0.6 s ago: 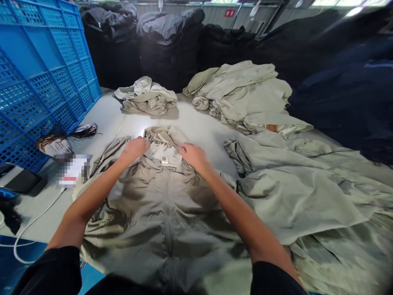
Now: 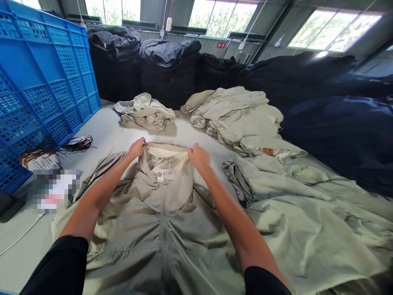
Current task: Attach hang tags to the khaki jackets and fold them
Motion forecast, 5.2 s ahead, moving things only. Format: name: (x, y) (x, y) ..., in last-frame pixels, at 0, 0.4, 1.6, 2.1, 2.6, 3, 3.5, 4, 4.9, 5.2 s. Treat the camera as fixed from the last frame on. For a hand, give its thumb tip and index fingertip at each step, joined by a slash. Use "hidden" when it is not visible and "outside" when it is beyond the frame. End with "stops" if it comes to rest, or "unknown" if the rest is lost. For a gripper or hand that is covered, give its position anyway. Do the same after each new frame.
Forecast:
khaki hooded jacket: (163, 217) (164, 225) (164, 233) (160, 225) (156, 227) (157, 214) stops
mountain-print hang tag: hidden hidden hidden hidden hidden hidden hidden (41, 168) (29, 152) (51, 143)
left hand: (145, 144)/(145, 141) (136, 160)/(141, 158) (157, 155)/(157, 148) (151, 167)/(152, 158) (96, 170)/(97, 163) (33, 174)/(40, 168) (37, 176)/(38, 166) (37, 175)/(36, 166) (41, 176)/(35, 165) (43, 175)/(38, 164)
right hand: (193, 150)/(196, 148) (195, 169)/(192, 167) (168, 157)/(168, 151) (167, 168)/(166, 160) (134, 172)/(132, 168) (72, 169)/(71, 170) (43, 165)/(54, 155) (48, 158)/(53, 155) (40, 143)/(47, 137) (67, 137)/(72, 133)

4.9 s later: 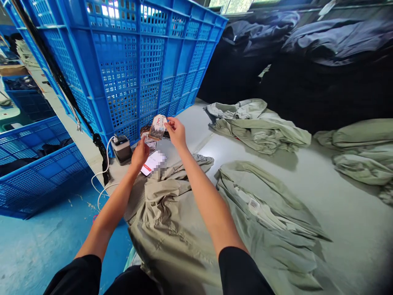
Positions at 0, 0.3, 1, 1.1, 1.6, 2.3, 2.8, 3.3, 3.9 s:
khaki hooded jacket: (212, 234) (212, 234) (212, 234) (212, 234) (212, 234) (212, 234) (212, 234) (202, 252) (205, 275)
mountain-print hang tag: (158, 127) (181, 127) (244, 198) (247, 208) (240, 218) (244, 234) (244, 235) (243, 232) (262, 237)
left hand: (146, 146)/(145, 136) (149, 146)/(149, 137) (247, 186)/(234, 186) (256, 198)/(241, 196) (250, 209)/(241, 205) (252, 224)/(250, 214) (254, 227)/(250, 217) (267, 228)/(261, 213) outside
right hand: (166, 122)/(165, 119) (191, 126)/(190, 122) (254, 194)/(250, 187) (259, 203)/(255, 196) (253, 213)/(237, 207) (256, 217)/(247, 204) (264, 216)/(252, 210) outside/(363, 287) unknown

